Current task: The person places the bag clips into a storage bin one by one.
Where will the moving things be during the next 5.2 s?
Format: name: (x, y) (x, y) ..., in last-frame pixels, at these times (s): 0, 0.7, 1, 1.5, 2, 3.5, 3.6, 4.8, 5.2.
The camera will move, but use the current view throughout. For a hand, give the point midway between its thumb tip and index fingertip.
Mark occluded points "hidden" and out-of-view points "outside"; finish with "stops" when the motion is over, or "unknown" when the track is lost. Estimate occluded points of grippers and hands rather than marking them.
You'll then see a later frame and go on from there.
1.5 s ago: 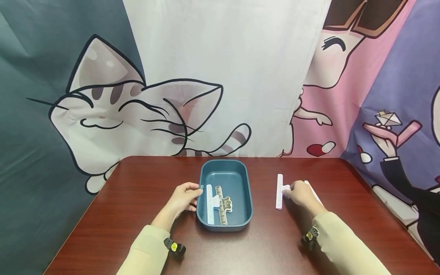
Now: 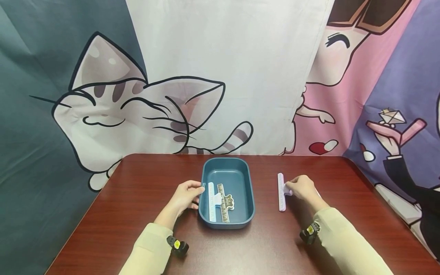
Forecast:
pale lilac bag clip: (283, 191) (280, 191) (278, 191) (277, 192) (274, 191) (270, 188) (269, 187) (263, 186) (260, 186)
right hand: (289, 186) (287, 188) (285, 188) (284, 188) (283, 187) (277, 182) (277, 182) (271, 181) (268, 181)

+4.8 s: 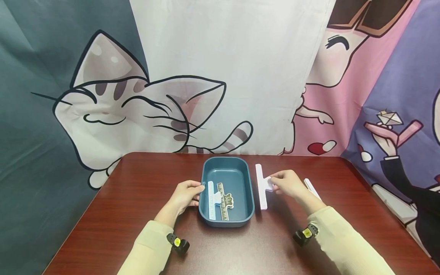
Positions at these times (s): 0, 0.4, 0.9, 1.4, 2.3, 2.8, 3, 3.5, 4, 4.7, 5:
pale lilac bag clip: (263, 186) (260, 185) (259, 184) (256, 183) (250, 185) (248, 185) (248, 183) (245, 186) (243, 188) (241, 189) (239, 189)
right hand: (270, 180) (268, 180) (266, 179) (264, 177) (258, 180) (256, 182) (257, 182) (254, 183) (251, 184) (247, 184) (245, 184)

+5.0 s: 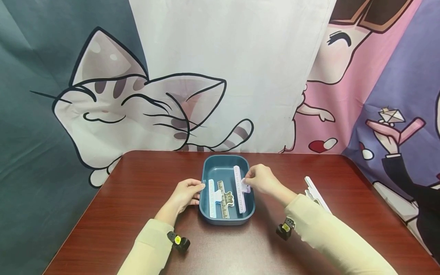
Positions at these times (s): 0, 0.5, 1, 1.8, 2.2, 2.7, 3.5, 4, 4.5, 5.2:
pale lilac bag clip: (240, 188) (239, 190) (237, 192) (234, 196) stops
right hand: (245, 182) (242, 183) (238, 184) (234, 186) (237, 188) (236, 184) (238, 179) (243, 179) (249, 179) (260, 181)

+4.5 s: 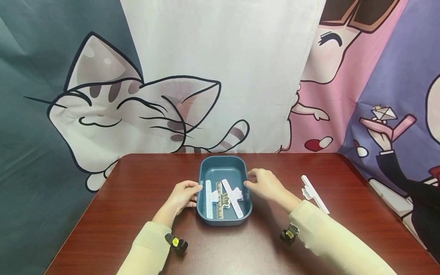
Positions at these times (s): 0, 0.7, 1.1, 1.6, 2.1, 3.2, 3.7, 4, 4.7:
right hand: (246, 179) (256, 181) (262, 181) (267, 182) (273, 181) (288, 184) (295, 187) (298, 190) (306, 193)

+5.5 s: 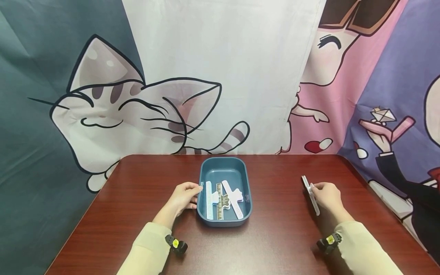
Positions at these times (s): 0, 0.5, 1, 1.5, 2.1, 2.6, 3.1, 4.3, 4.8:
blue and white bag clip: (311, 195) (312, 195) (311, 195) (305, 193) (297, 193) (291, 190) (287, 191) (276, 187) (271, 187)
right hand: (313, 188) (317, 187) (316, 191) (311, 190) (305, 190) (299, 190) (295, 190) (283, 187) (277, 185)

